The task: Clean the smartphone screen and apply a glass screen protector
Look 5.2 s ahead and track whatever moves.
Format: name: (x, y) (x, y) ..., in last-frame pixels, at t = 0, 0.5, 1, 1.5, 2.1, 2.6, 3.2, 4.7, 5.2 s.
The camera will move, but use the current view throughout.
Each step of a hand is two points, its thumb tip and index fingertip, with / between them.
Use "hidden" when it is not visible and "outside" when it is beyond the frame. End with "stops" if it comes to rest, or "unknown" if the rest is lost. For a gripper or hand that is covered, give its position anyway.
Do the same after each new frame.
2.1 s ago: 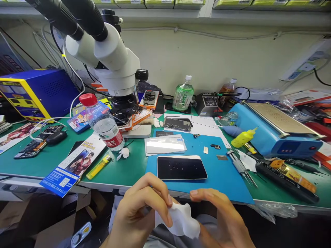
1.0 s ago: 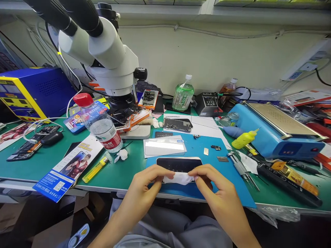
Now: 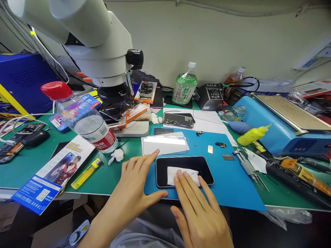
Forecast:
white cleaning wipe: (183, 176) (188, 165) (193, 174) (194, 179) (208, 179) (201, 160) (168, 158) (194, 180) (204, 170)
right hand: (174, 202)/(175, 180) (177, 186)/(183, 166) (182, 198)/(185, 177) (182, 205)/(187, 181) (196, 202)/(201, 179) (190, 176)/(196, 159) (160, 180)/(163, 160) (190, 211)/(189, 186) (202, 197)/(202, 173)

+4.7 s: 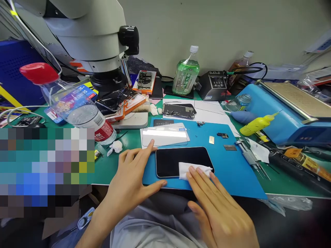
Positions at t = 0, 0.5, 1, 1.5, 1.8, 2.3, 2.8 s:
white cleaning wipe: (194, 170) (206, 160) (185, 151) (206, 153) (194, 150) (202, 150) (188, 163)
right hand: (191, 200)/(190, 176) (203, 186)/(204, 162) (172, 177)/(179, 154) (198, 177)/(202, 156) (181, 172)/(187, 152) (191, 171)/(196, 152) (181, 188)/(186, 164)

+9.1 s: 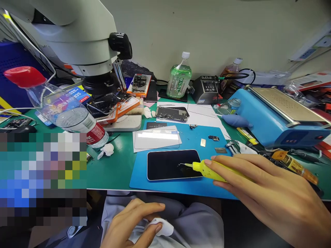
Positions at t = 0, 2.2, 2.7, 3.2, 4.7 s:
white cleaning wipe: (162, 227) hidden hidden (211, 184) (191, 157)
yellow squeeze bottle: (213, 170) (245, 126) stops
right hand: (225, 178)/(208, 165) (249, 179)/(240, 164) unknown

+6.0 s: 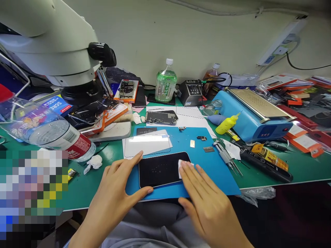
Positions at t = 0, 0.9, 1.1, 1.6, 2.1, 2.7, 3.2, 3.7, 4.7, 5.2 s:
white cleaning wipe: (184, 167) (169, 179) (167, 160) (155, 160) (147, 163) (139, 163) (148, 168) (154, 159) (179, 173) (179, 157)
left hand: (145, 180)/(142, 152) (146, 181)/(142, 152) (143, 183)/(141, 151) (137, 185)/(139, 150) (137, 185)/(138, 148) (139, 184)/(134, 148) (137, 184)/(137, 150) stops
right hand: (177, 193)/(177, 167) (162, 215)/(164, 179) (157, 191)/(163, 162) (144, 194)/(151, 163) (141, 200)/(146, 166) (128, 194)/(135, 161) (137, 206)/(143, 170) (150, 195)/(151, 166) (173, 201)/(173, 170) (178, 188)/(177, 162)

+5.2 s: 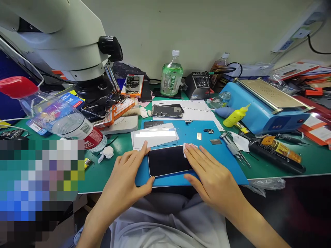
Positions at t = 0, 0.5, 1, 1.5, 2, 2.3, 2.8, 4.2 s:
white cleaning wipe: (188, 149) (188, 145) (190, 157) (190, 166) (177, 155) (177, 169) (168, 157) (152, 162)
left hand: (149, 173)/(149, 142) (149, 173)/(148, 140) (148, 174)/(147, 141) (148, 173)/(147, 141) (149, 173)/(148, 140) (149, 173)/(148, 140) (149, 173)/(149, 140) (149, 181)/(144, 141)
right hand: (187, 177)/(186, 153) (190, 172)/(189, 149) (189, 186)/(188, 159) (182, 196)/(183, 164) (173, 186)/(174, 157) (168, 204)/(170, 167) (163, 190)/(163, 160) (148, 190)/(147, 164)

